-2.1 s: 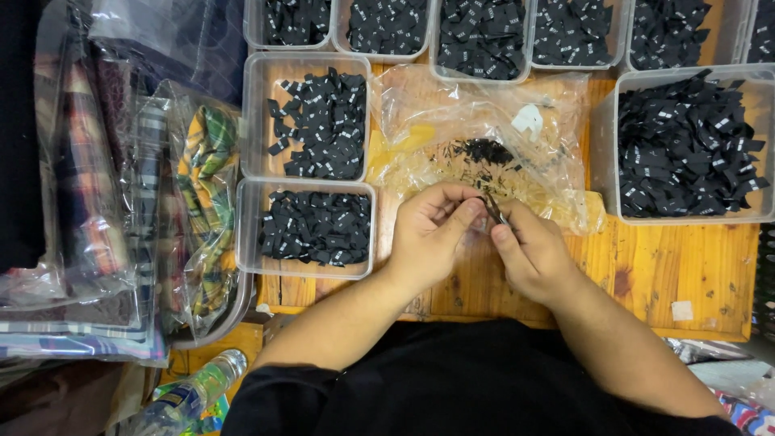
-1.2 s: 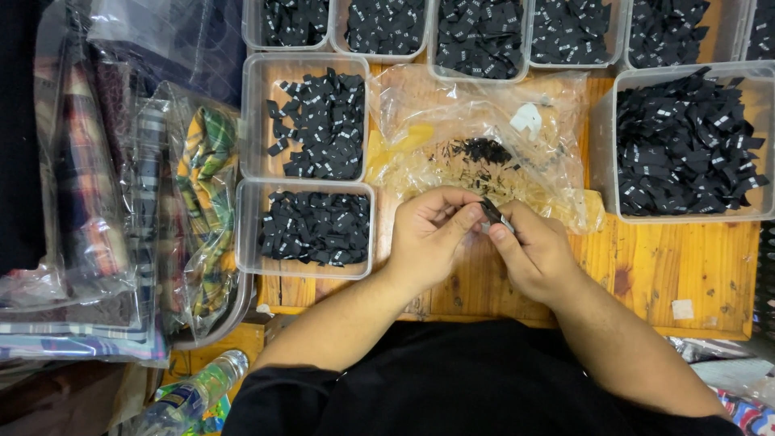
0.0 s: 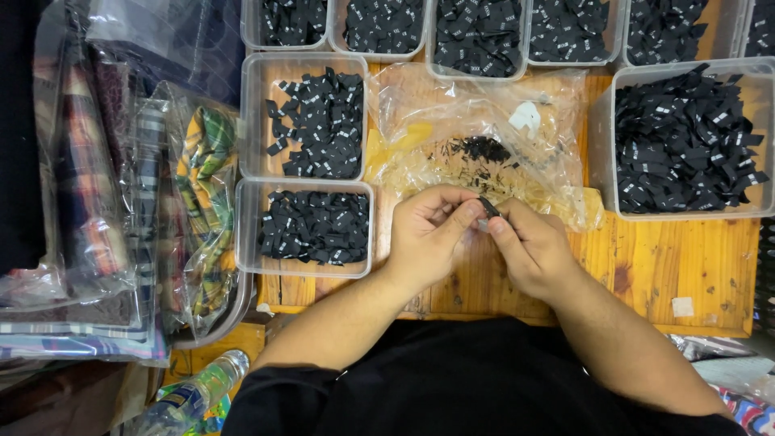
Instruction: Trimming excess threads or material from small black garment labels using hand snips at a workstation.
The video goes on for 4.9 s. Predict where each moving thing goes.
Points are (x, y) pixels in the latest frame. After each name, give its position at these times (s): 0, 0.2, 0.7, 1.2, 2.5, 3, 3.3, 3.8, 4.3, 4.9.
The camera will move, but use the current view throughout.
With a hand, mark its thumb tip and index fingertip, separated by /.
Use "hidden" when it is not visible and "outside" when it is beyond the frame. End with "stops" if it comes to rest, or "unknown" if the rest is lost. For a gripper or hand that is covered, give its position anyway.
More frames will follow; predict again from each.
black thread snips: (493, 211) (496, 203) (493, 210) (493, 210) (532, 214) (543, 210) (547, 211) (539, 210) (517, 216) (494, 208)
small black garment label: (480, 200) (479, 197) (481, 201) (481, 202) (487, 204) (498, 208) (502, 215) (498, 209) (480, 198) (478, 198)
left hand: (477, 205)/(478, 196) (475, 202)/(477, 193) (477, 204)/(479, 195) (478, 205)/(479, 195) (489, 213)/(489, 181) (492, 215)/(490, 181) (498, 221)/(497, 187) (497, 217)/(496, 201) (476, 201)/(482, 189) (474, 203)/(478, 192)
right hand: (498, 213)/(491, 233) (503, 212)/(493, 234) (498, 213)/(489, 230) (499, 211)/(491, 232) (504, 210)/(501, 210) (503, 212)/(500, 206) (511, 213)/(512, 208) (505, 212)/(505, 209) (503, 219)/(488, 214) (502, 216)/(488, 229)

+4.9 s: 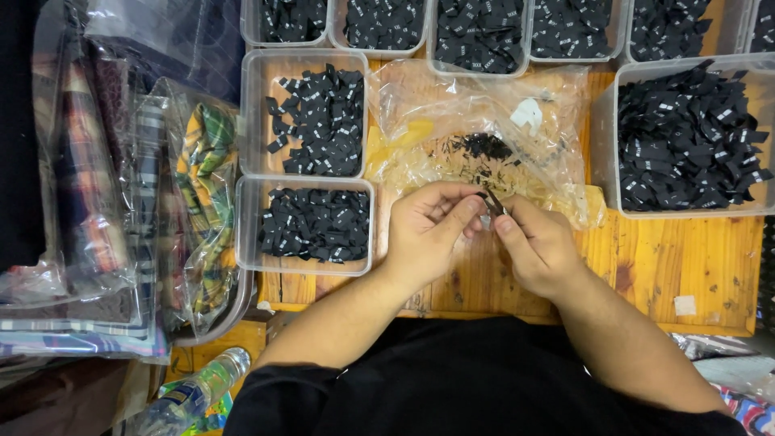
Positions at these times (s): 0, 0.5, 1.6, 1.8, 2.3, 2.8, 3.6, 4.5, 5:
black thread snips: (495, 206) (495, 207) (497, 214) (497, 214) (497, 214) (492, 207) (514, 190) (523, 203) (525, 223)
left hand: (475, 200)/(479, 189) (483, 204)/(486, 198) (484, 210)/(487, 204) (482, 210)/(486, 204) (483, 211)/(484, 205) (483, 206)/(487, 200) (449, 187)/(480, 186) (393, 185)/(394, 184) (340, 163)/(342, 159)
right hand: (503, 214)/(489, 227) (501, 216)/(494, 231) (499, 217)/(495, 233) (499, 216)/(497, 234) (499, 219)/(499, 240) (502, 212)/(500, 235) (528, 198)/(509, 226) (525, 207)/(512, 218) (515, 223)/(511, 220)

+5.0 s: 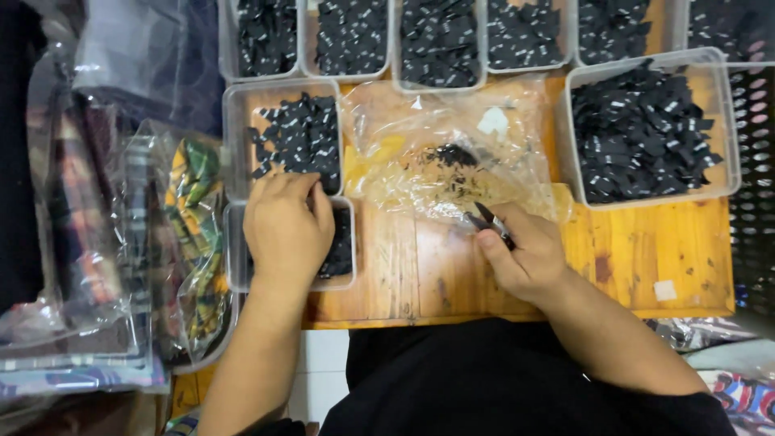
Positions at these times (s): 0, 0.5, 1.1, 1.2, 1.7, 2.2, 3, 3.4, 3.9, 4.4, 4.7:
black thread snips: (494, 225) (613, 157) (584, 155) (585, 153) (619, 145) (499, 245) (510, 203) (482, 210) (483, 220) stops
small black garment label: hidden hidden hidden hidden hidden (488, 194) (460, 197) (457, 205) (465, 213) stops
left hand: (316, 185)/(318, 180) (390, 215)/(401, 210) (466, 244)/(480, 245) (462, 244)/(478, 245) (483, 236)/(492, 220) (481, 208)/(491, 194) (458, 205)/(459, 192) (452, 205)/(458, 202) (462, 210)/(466, 214) stops
right hand: (484, 226)/(482, 224) (605, 169)/(612, 155) (587, 170)/(586, 159) (590, 167)/(600, 173) (613, 150)/(618, 140) (503, 215)/(498, 206) (521, 205)/(493, 219) (493, 216)/(487, 226) (492, 228)/(485, 232) stops

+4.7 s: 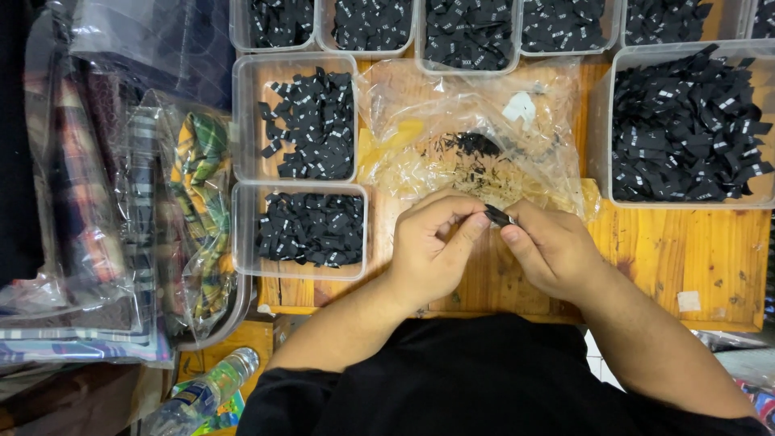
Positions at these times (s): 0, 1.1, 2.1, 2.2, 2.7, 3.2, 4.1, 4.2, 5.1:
black thread snips: (500, 218) (497, 213) (500, 196) (509, 196) (528, 204) (546, 211) (538, 213) (537, 213) (494, 209)
small black garment label: (486, 212) (484, 208) (483, 197) (482, 196) (480, 203) (485, 205) (497, 210) (496, 210) (478, 204)
left hand: (483, 209)/(488, 217) (484, 209)/(489, 218) (481, 199)/(486, 196) (478, 198)/(485, 189) (479, 209)/(485, 192) (484, 209)/(482, 196) (494, 213)/(496, 199) (492, 211)/(495, 201) (476, 206)/(479, 198)
right hand: (509, 223)/(502, 234) (506, 218)/(503, 232) (513, 205)/(509, 218) (520, 204)/(509, 219) (540, 207)/(518, 229) (512, 214)/(514, 197) (504, 210)/(504, 208) (504, 210)/(505, 206) (500, 218)/(494, 224)

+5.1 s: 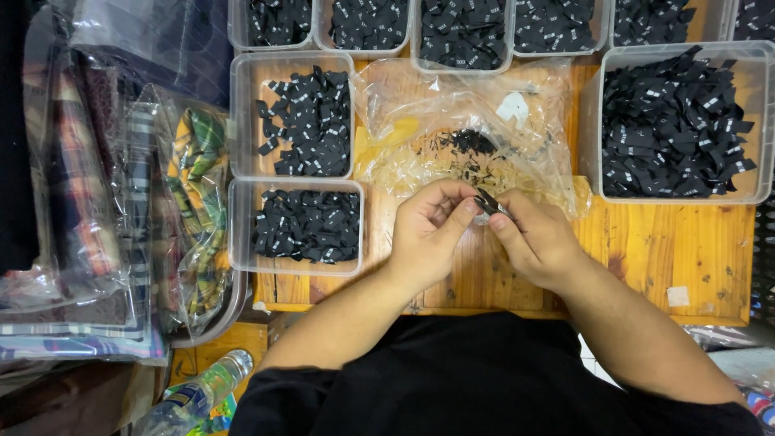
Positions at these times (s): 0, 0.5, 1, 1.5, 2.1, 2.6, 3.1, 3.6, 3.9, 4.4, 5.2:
black thread snips: (490, 205) (491, 205) (490, 205) (489, 205) (486, 198) (516, 185) (541, 213) (537, 222) (533, 226) (527, 231) (657, 147)
left hand: (474, 200)/(476, 192) (472, 202)/(475, 192) (474, 202)/(476, 194) (471, 202)/(472, 194) (473, 196)/(473, 190) (469, 191)/(476, 183) (472, 208)/(477, 192) (325, 181)/(327, 161) (316, 174)/(314, 154) (360, 185)/(356, 175) (492, 218)/(497, 206)
right hand: (497, 213)/(491, 219) (497, 210)/(493, 221) (497, 208)/(493, 221) (494, 209)/(492, 220) (495, 207)/(497, 218) (533, 188)/(510, 209) (534, 219)/(530, 189) (529, 235)/(526, 212) (520, 235)/(517, 212) (505, 240)/(513, 207) (647, 151)/(644, 129)

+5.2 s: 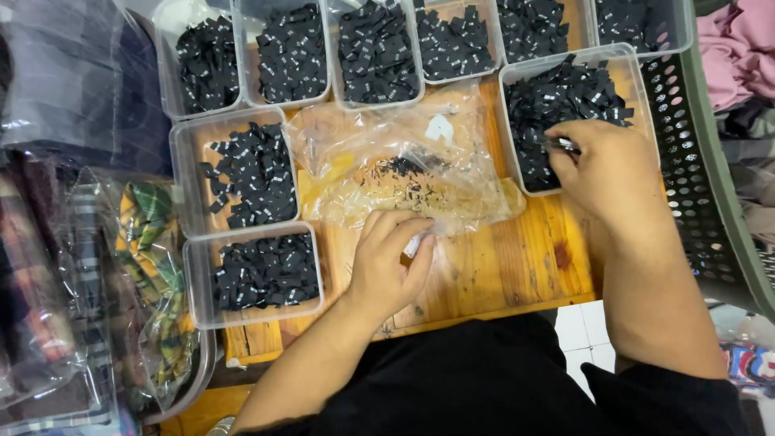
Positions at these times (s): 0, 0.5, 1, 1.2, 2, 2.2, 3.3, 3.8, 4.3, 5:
black thread snips: (563, 144) (556, 143) (559, 141) (564, 137) (486, 183) (465, 194) (482, 230) (462, 199) (467, 193) (417, 210)
small black garment label: hidden hidden hidden hidden (437, 188) (418, 197) (409, 206) (406, 200) (413, 205) (397, 203)
left hand: (430, 234)/(432, 222) (423, 233)/(428, 222) (421, 233)/(426, 224) (421, 234)/(427, 225) (411, 230)/(414, 214) (406, 210)/(405, 189) (409, 211)/(405, 205) (397, 203)/(399, 189) (410, 207)/(409, 189) (396, 205)/(397, 198)
right hand: (556, 149)/(549, 131) (553, 147)/(548, 133) (550, 144)/(550, 135) (546, 143)/(553, 137) (447, 189)/(448, 182) (425, 198)/(427, 191) (503, 232)/(472, 248) (433, 209)/(429, 196) (433, 204)/(432, 199) (414, 212)/(397, 221)

